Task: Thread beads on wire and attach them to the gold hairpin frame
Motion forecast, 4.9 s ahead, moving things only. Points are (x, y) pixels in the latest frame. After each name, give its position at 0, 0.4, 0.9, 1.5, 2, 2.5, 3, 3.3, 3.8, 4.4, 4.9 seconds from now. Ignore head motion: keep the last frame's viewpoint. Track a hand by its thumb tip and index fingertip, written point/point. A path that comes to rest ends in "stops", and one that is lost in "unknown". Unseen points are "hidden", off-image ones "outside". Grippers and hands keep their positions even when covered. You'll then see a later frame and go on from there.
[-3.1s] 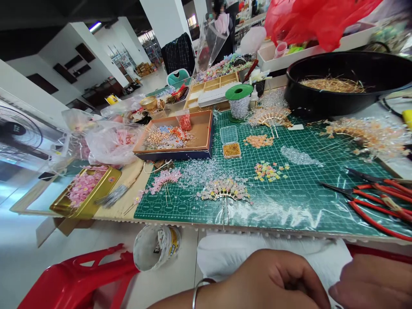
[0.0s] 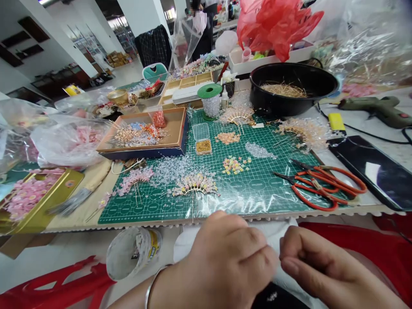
thin beaded wire: (273, 294) hidden hidden hidden (269, 229) (269, 234) (281, 231) (287, 229) (305, 209) (284, 226) (282, 228)
left hand: (262, 255)/(284, 270) (238, 169)/(237, 177) (258, 151)/(256, 158) (283, 161)/(283, 164) (265, 226)/(260, 228) (267, 233)/(262, 236) (265, 184)/(271, 186) (265, 155)/(263, 164) (302, 174)/(293, 176) (282, 225)/(274, 223) (285, 229)/(275, 226)
right hand: (280, 261)/(294, 283) (290, 203)/(297, 224) (271, 196)/(277, 206) (287, 190)/(295, 207) (273, 237)/(290, 261) (270, 239)/(288, 264) (283, 219)/(285, 236) (296, 213)/(299, 231) (312, 206)/(320, 230) (287, 231)/(297, 254) (285, 233)/(294, 256)

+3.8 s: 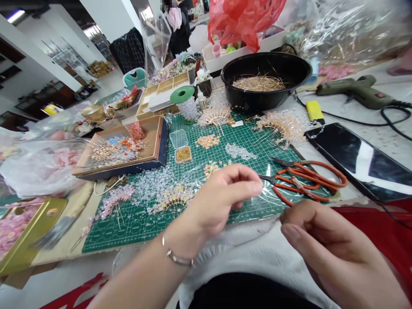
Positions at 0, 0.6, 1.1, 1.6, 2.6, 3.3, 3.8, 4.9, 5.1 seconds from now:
thin beaded wire: (276, 223) (247, 253) (246, 255) (244, 269) (259, 235) (241, 258) (236, 260) (227, 261) (232, 266)
small yellow bead: hidden hidden hidden hidden (241, 220) (225, 264) (229, 261) (226, 261) (233, 263)
left hand: (267, 186)/(260, 188) (239, 258)/(237, 250) (242, 262)/(239, 253) (245, 252)/(249, 258) (242, 213)/(242, 222) (228, 268)/(219, 260) (230, 253)/(222, 250) (222, 254)/(224, 255) (225, 264)/(244, 266)
right hand: (280, 222)/(291, 247) (252, 257)/(262, 284) (251, 259)/(259, 287) (244, 247)/(247, 256) (260, 232)/(276, 258) (241, 264)/(251, 290) (239, 256)/(246, 276) (231, 251)/(237, 267) (238, 255)/(243, 267)

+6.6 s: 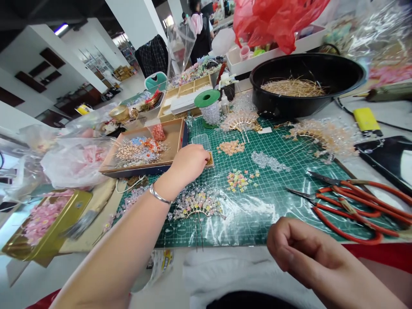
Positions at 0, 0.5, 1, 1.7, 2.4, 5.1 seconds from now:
thin beaded wire: (284, 267) (282, 297) outside outside outside outside
left hand: (204, 159)/(207, 164) (202, 156)/(204, 161) (237, 227)/(236, 225) outside outside outside
right hand: (269, 244)/(283, 266) (272, 261)/(290, 282) outside outside outside unknown

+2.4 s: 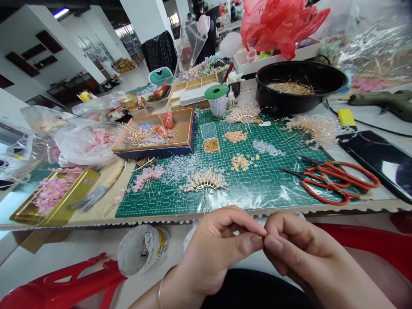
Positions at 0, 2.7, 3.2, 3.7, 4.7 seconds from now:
thin beaded wire: (264, 239) (241, 258) (242, 259) (251, 268) (270, 265)
small yellow bead: hidden (250, 259) (253, 262) (255, 267) (276, 269)
left hand: (270, 241)/(266, 238) (260, 273)/(260, 255) (261, 271)/(262, 262) (259, 271)/(267, 265) (262, 272)/(259, 262)

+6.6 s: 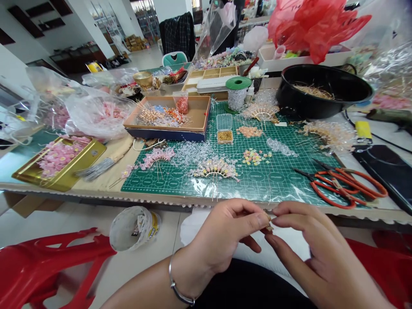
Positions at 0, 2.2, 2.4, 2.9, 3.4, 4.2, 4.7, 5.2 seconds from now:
thin beaded wire: (270, 223) (269, 241) (269, 242) (252, 212) (258, 236) (294, 239) hidden hidden
left hand: (276, 218)/(269, 224) (284, 235)/(268, 238) (282, 238)/(266, 238) (249, 205)/(245, 210) (288, 246)/(289, 254) (296, 240)/(291, 241) (296, 174)/(290, 184) (279, 144)/(277, 151)

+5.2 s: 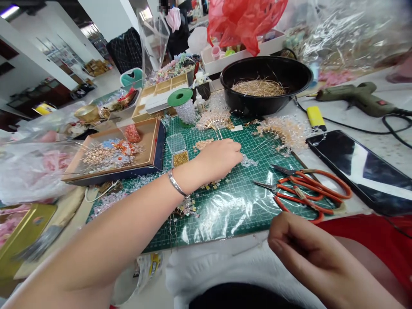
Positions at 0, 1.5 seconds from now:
left hand: (233, 160)/(234, 167) (235, 277)/(249, 274)
right hand: (268, 239)/(284, 262) (243, 270)/(240, 271)

